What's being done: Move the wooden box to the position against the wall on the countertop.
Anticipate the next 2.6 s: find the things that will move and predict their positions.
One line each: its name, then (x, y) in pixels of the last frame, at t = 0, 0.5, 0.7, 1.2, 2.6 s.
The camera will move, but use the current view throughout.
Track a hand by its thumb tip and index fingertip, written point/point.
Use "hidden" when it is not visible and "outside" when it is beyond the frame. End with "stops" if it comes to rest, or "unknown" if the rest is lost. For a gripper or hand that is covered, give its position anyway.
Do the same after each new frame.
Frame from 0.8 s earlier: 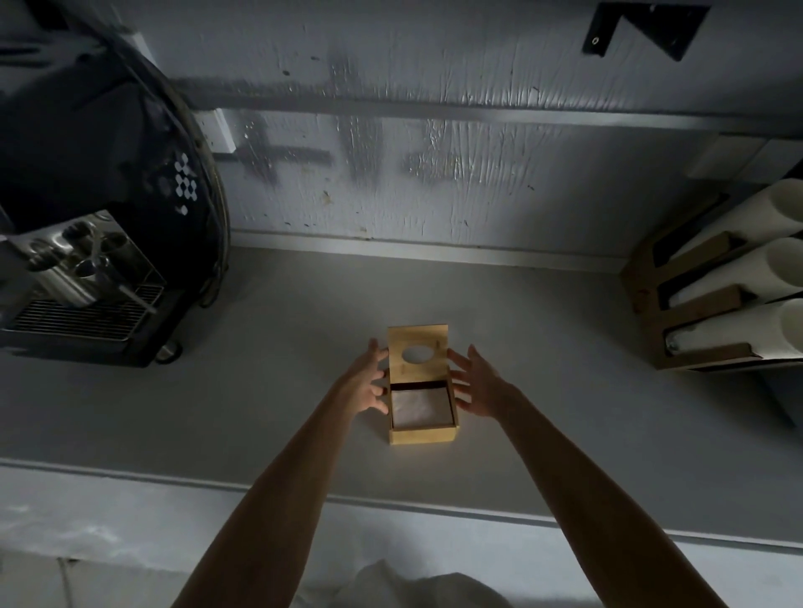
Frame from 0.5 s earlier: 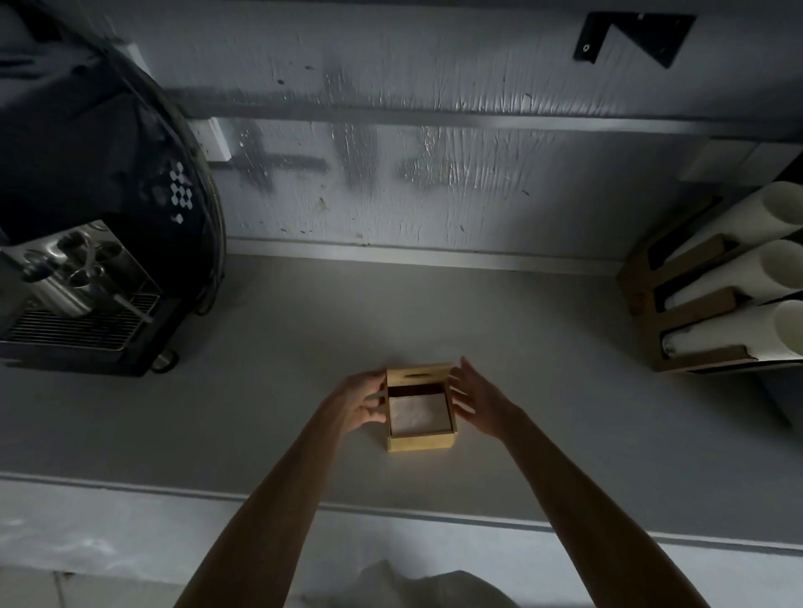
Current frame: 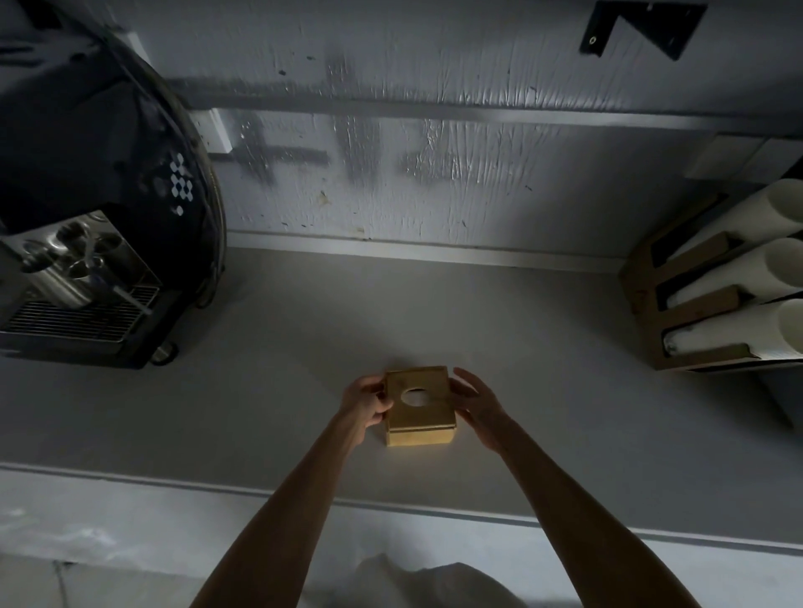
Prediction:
wooden tissue box with hinged lid: (419, 406) (420, 406) (420, 406) (427, 401) (536, 274)
left hand: (390, 409)/(386, 380) (392, 409)/(387, 387) (392, 409)/(388, 389) (411, 427)/(416, 394) (526, 283)/(523, 268)
right hand: (450, 402)/(455, 376) (445, 404)/(456, 381) (447, 403)/(452, 379) (456, 418)/(444, 425) (558, 289)/(556, 286)

